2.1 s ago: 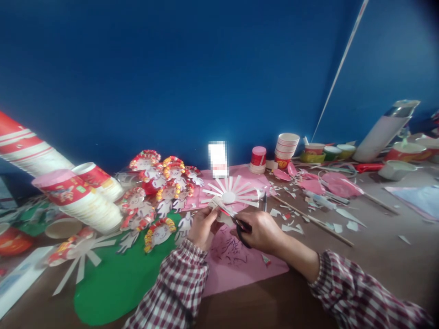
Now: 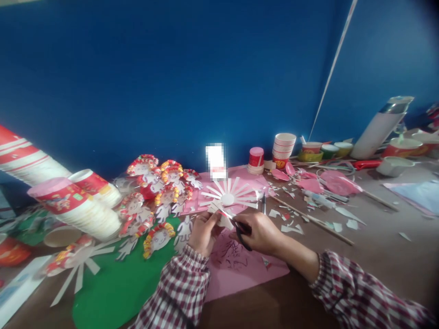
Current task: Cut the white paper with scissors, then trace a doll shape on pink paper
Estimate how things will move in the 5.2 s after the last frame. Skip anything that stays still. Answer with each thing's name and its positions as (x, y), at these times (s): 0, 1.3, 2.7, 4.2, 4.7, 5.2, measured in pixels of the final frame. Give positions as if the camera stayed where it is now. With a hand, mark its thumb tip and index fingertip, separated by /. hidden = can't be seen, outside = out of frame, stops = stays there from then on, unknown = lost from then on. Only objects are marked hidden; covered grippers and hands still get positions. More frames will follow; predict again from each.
black-handled scissors: (233, 221) (233, 222) (234, 219) (234, 221) (240, 212) (245, 212)
left hand: (223, 212)/(220, 216) (222, 211)/(221, 211) (227, 213)/(225, 213) (227, 213)/(226, 211) (220, 211)/(218, 214) (228, 216)/(228, 221)
right hand: (236, 233)/(241, 234) (240, 229)/(242, 232) (242, 232)/(244, 232) (236, 230)/(241, 233) (237, 222)/(236, 220) (235, 220)/(234, 210)

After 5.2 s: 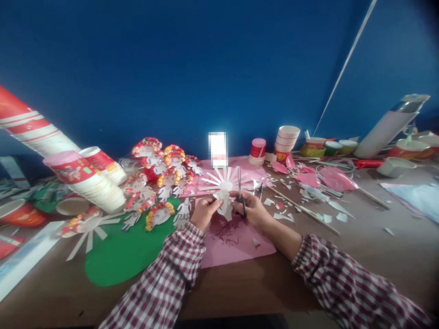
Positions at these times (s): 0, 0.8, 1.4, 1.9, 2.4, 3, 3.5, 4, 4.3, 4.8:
black-handled scissors: (241, 197) (241, 197) (244, 193) (248, 192) (247, 192) (242, 196) stops
white paper doll cutout: (224, 203) (225, 197) (229, 200) (231, 198) (226, 195) (224, 194) (224, 197) stops
left hand: (224, 200)/(224, 204) (227, 204)/(225, 196) (230, 207)/(229, 200) (229, 205)/(229, 199) (218, 198)/(220, 194) (215, 194)/(215, 189) (214, 193)/(217, 191) (212, 192)/(217, 190) (218, 196)/(220, 196) (220, 196)/(221, 194)
right hand: (231, 203)/(230, 195) (231, 204)/(232, 193) (234, 201)/(236, 191) (237, 198)/(240, 188) (236, 198)/(238, 188) (233, 204)/(234, 192) stops

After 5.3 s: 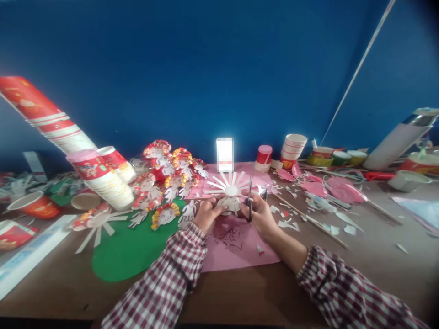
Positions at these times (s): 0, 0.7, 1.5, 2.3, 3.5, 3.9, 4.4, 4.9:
black-handled scissors: (250, 199) (252, 197) (247, 200) (236, 209) stops
white paper doll cutout: (230, 204) (231, 207) (227, 202) (221, 199) (223, 204) stops
left hand: (229, 205)/(229, 196) (236, 211)/(236, 208) (230, 202)/(228, 201) (223, 198)/(225, 197) (226, 199)/(228, 198) stops
right hand: (239, 206)/(242, 194) (241, 203)/(243, 193) (238, 205)/(237, 196) (230, 216)/(227, 211) (228, 220)/(231, 221) stops

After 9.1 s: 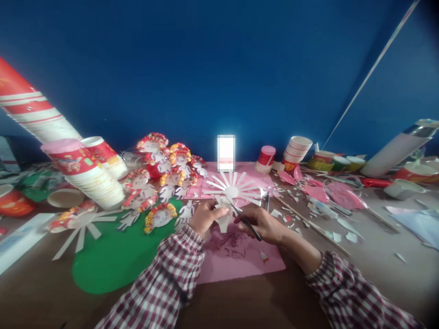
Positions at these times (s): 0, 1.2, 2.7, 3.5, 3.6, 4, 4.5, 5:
left hand: (230, 209)/(231, 207) (230, 212)/(230, 210) (231, 212)/(229, 214) (231, 215)/(230, 214) (231, 215)/(230, 215) (231, 214)/(231, 213) (231, 213)/(229, 214) (232, 213)/(231, 216)
right hand: (237, 228)/(237, 226) (239, 232)/(240, 232) (242, 233)/(242, 232) (242, 236)/(247, 236) (242, 235)/(246, 236) (242, 235)/(245, 236) (241, 234)/(243, 235) (243, 234)/(247, 238)

